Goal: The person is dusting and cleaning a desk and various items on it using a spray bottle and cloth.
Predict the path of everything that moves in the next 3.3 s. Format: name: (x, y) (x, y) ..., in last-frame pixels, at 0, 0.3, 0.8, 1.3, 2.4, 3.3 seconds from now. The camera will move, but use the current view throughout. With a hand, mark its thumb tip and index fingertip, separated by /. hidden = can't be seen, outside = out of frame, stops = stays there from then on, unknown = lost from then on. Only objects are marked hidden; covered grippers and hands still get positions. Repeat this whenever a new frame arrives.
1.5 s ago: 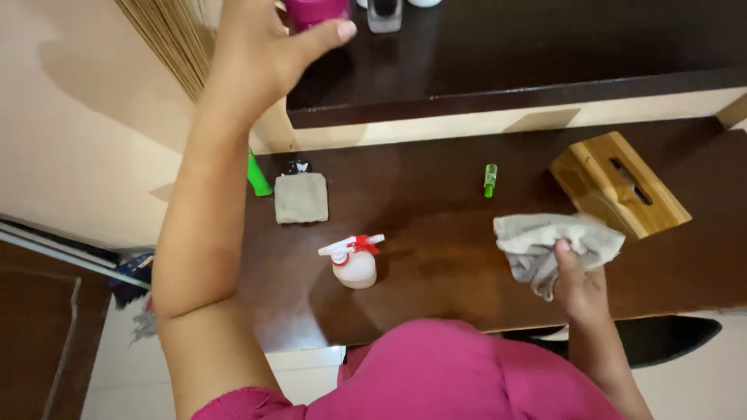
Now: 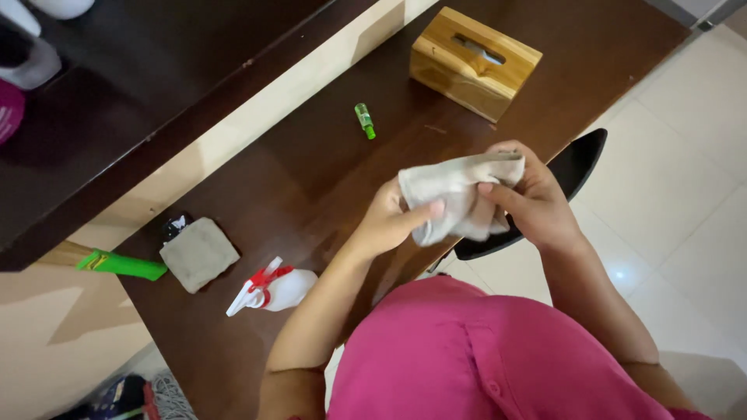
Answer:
light grey cleaning cloth: (460, 195) (461, 185) (452, 186) (464, 209) (552, 173) (622, 253)
small green bottle: (365, 120) (365, 120) (365, 120) (365, 120) (444, 141) hidden
left hand: (439, 209)/(440, 178) (431, 164)/(432, 153) (434, 166)/(439, 159) (486, 208)/(488, 194) (426, 138)/(428, 141) (499, 193)/(510, 175)
right hand: (488, 183)/(485, 158) (503, 161)/(494, 150) (491, 157)/(492, 147) (482, 219)/(510, 164) (568, 166)/(571, 157) (655, 252)/(653, 245)

